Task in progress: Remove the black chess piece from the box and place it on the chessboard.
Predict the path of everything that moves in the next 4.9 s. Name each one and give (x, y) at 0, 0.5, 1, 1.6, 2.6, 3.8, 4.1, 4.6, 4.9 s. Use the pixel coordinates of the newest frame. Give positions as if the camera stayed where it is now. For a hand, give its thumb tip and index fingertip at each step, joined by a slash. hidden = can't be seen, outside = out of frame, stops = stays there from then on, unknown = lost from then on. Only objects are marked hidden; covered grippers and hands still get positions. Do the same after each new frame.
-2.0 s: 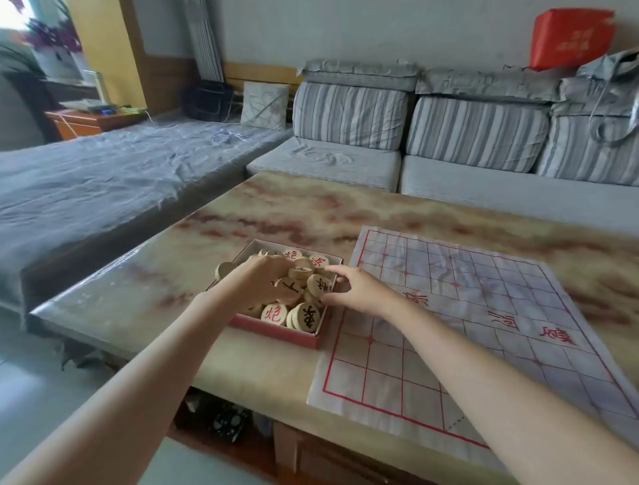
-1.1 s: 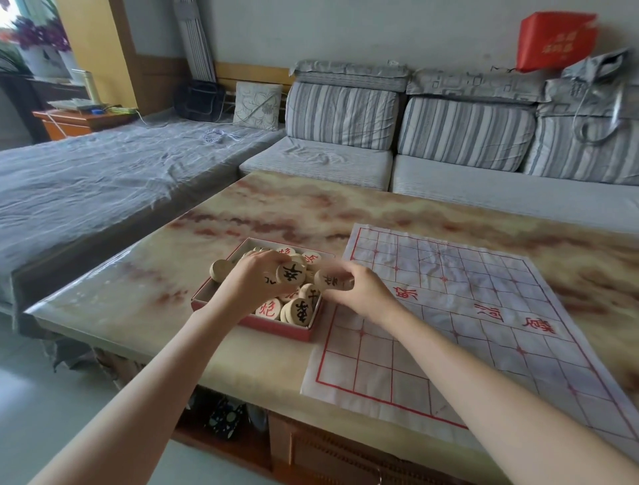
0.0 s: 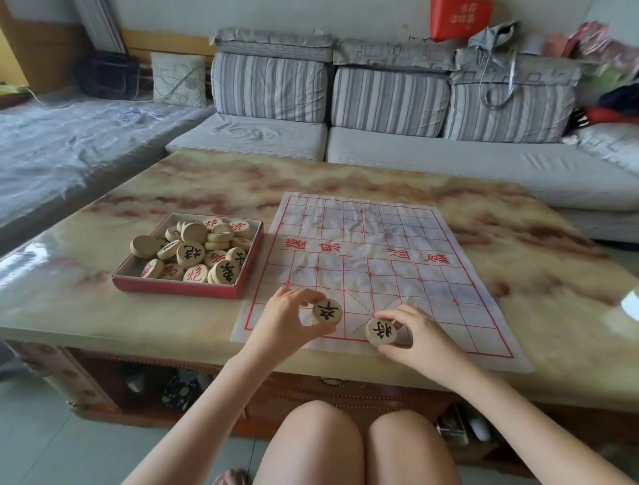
black soldier (卒) chess piece: (326, 311) (351, 289) (368, 269) stops
black elephant (象) chess piece: (227, 272) (227, 272) (227, 272) (227, 272) (206, 261) (234, 271) (295, 314) (344, 324) (367, 325)
black advisor (士) chess piece: hidden hidden hidden hidden (222, 275) (318, 275) (351, 321) (400, 326) (416, 336)
left hand: (335, 324)/(325, 292) (359, 299)/(348, 273) (378, 274)/(364, 254) (306, 259)/(302, 240) (214, 276)/(209, 253) (245, 282)/(238, 256) (305, 327)/(300, 296) (358, 337)/(351, 308) (379, 336)/(373, 309)
right hand: (376, 346)/(371, 314) (379, 336)/(379, 307) (401, 317)/(396, 298) (355, 296)/(351, 278) (251, 265)/(244, 251) (306, 298)/(302, 263) (335, 338)/(339, 305) (386, 341)/(387, 303) (406, 351)/(409, 320)

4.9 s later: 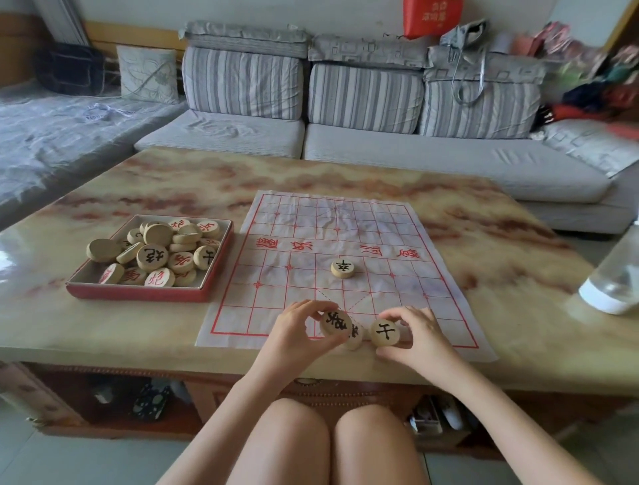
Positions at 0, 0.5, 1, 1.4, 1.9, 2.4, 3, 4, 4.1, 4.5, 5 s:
black elephant (象) chess piece: (335, 323) (370, 320) (412, 337) stops
black cannon (炮) chess piece: (153, 257) (153, 257) (153, 257) (153, 257) (153, 257) (153, 257) (157, 255) (252, 295) (253, 297) (255, 282) (255, 280)
black advisor (士) chess piece: (206, 257) (206, 257) (206, 257) (206, 257) (206, 257) (206, 257) (207, 258) (318, 331) stops
left hand: (347, 333)/(341, 306) (381, 331)/(374, 305) (432, 344)/(417, 316) (408, 328)/(398, 297) (246, 292)/(252, 275) (158, 274)/(153, 252) (164, 260)/(155, 239) (261, 302)/(252, 278) (262, 304)/(253, 280) (264, 284)/(252, 262) (258, 279)/(252, 263)
right hand: (376, 348)/(378, 316) (413, 334)/(415, 302) (461, 327)/(455, 308) (444, 328)/(438, 306) (331, 294)/(324, 274) (220, 266)/(220, 252) (200, 263)/(207, 242) (303, 337)/(300, 302) (302, 341)/(299, 307) (300, 327)/(299, 297) (283, 310)/(279, 289)

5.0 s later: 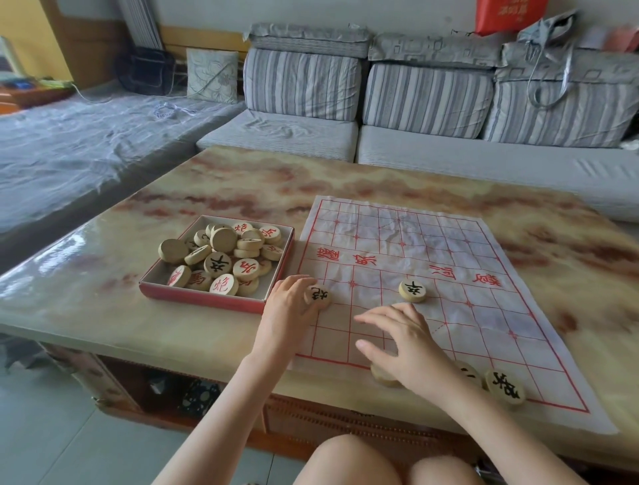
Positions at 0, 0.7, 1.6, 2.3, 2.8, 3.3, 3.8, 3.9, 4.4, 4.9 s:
black soldier (卒) chess piece: (218, 264) (218, 264) (221, 269) (241, 283) (261, 300) (274, 297) (336, 267) (346, 271) (354, 281) (353, 281)
black horse (馬) chess piece: hidden hidden (253, 249) (304, 288) (316, 341) (310, 354) stops
left hand: (323, 296)/(316, 277) (218, 275)/(218, 253) (221, 277)/(231, 252) (250, 294)/(244, 268) (271, 309)/(266, 280) (284, 306)/(278, 278) (348, 270)/(340, 255) (358, 273)/(349, 259) (365, 283)/(354, 260) (258, 269)/(263, 254)
right hand: (355, 338)/(348, 312) (257, 250)/(256, 235) (245, 255)/(255, 238) (293, 299)/(299, 273) (302, 356)/(307, 319) (300, 360)/(307, 317) (360, 316)/(357, 299) (368, 314)/(365, 296) (377, 320)/(372, 301) (315, 292)/(308, 275)

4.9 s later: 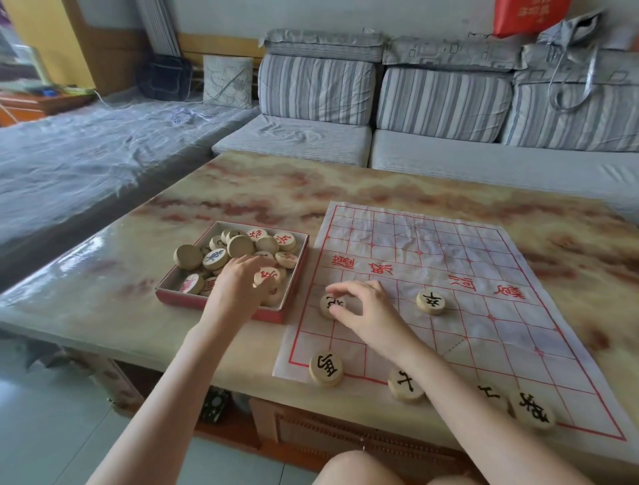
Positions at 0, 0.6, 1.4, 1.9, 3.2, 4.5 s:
black chariot (車) chess piece: (215, 258) (214, 256) (217, 258) (271, 253) (328, 243) (283, 342)
red soldier (兵) chess piece: (268, 276) (268, 277) (272, 270) (333, 274) (375, 242) (372, 241)
left hand: (273, 277)/(277, 262) (221, 267)/(214, 245) (235, 270)/(223, 244) (286, 271)/(278, 239) (340, 255)/(332, 230) (295, 363)/(296, 317)
right hand: (330, 302)/(324, 285) (267, 279)/(263, 259) (265, 282)/(272, 254) (326, 284)/(331, 255) (371, 245)/(375, 229) (356, 310)/(351, 287)

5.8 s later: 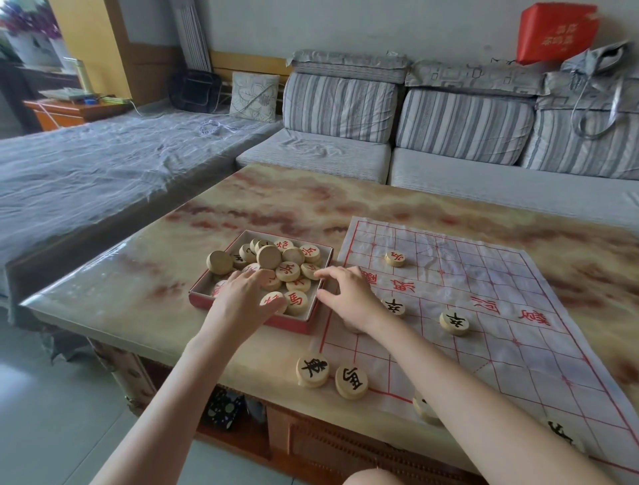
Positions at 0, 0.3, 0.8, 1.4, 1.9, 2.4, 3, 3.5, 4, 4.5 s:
red cannon (炮) chess piece: (273, 301) (273, 298) (268, 285) (309, 263) (342, 246) (441, 250) (502, 263) (514, 270) stops
red soldier (兵) chess piece: (312, 271) (311, 269) (310, 269) (363, 254) (390, 252) (515, 274) (545, 291) stops
left hand: (283, 296)/(273, 276) (288, 299)/(272, 290) (282, 285)/(275, 271) (322, 271)/(317, 252) (353, 249)/(349, 236) (454, 252)/(443, 239) (510, 264)/(504, 250) (524, 274)/(516, 254) (491, 270)/(488, 254) (398, 253)/(399, 243)
right hand: (317, 286)/(313, 269) (309, 270)/(312, 260) (298, 274)/(310, 254) (353, 260)/(363, 242) (383, 256)/(391, 239) (499, 278)/(512, 264) (532, 299)/(543, 280) (537, 288)/(548, 277) (534, 284)/(539, 268) (445, 275)/(445, 258)

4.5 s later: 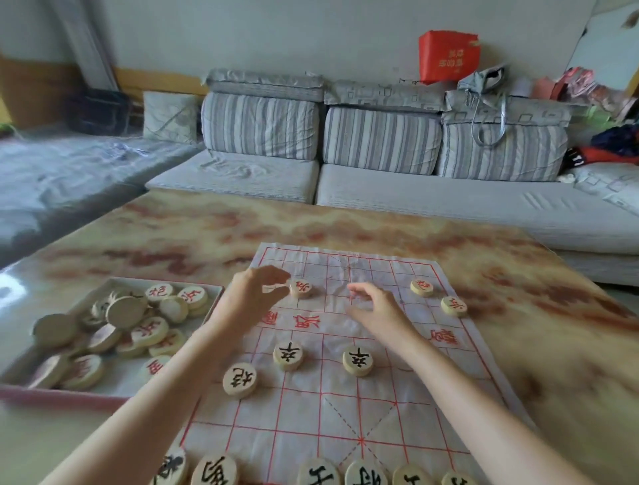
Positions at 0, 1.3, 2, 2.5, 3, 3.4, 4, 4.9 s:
red soldier (兵) chess piece: (150, 331) (125, 324) (176, 316) (321, 305) (393, 296) (400, 298) stops
red horse (馬) chess piece: (159, 368) (155, 373) (236, 335) (375, 320) (432, 303) (441, 301) (424, 263) (412, 259)
left hand: (288, 287)/(290, 275) (142, 337)/(135, 303) (190, 329)/(180, 295) (334, 319)/(326, 289) (405, 305)/(393, 281) (413, 303)/(398, 284) (396, 277)/(396, 271) (377, 279)/(381, 272)
right hand: (344, 305)/(345, 285) (141, 378)/(170, 348) (214, 347)/(236, 311) (359, 331)/(373, 308) (418, 314)/(429, 294) (430, 315)/(437, 294) (412, 268)/(424, 258) (404, 255)/(413, 246)

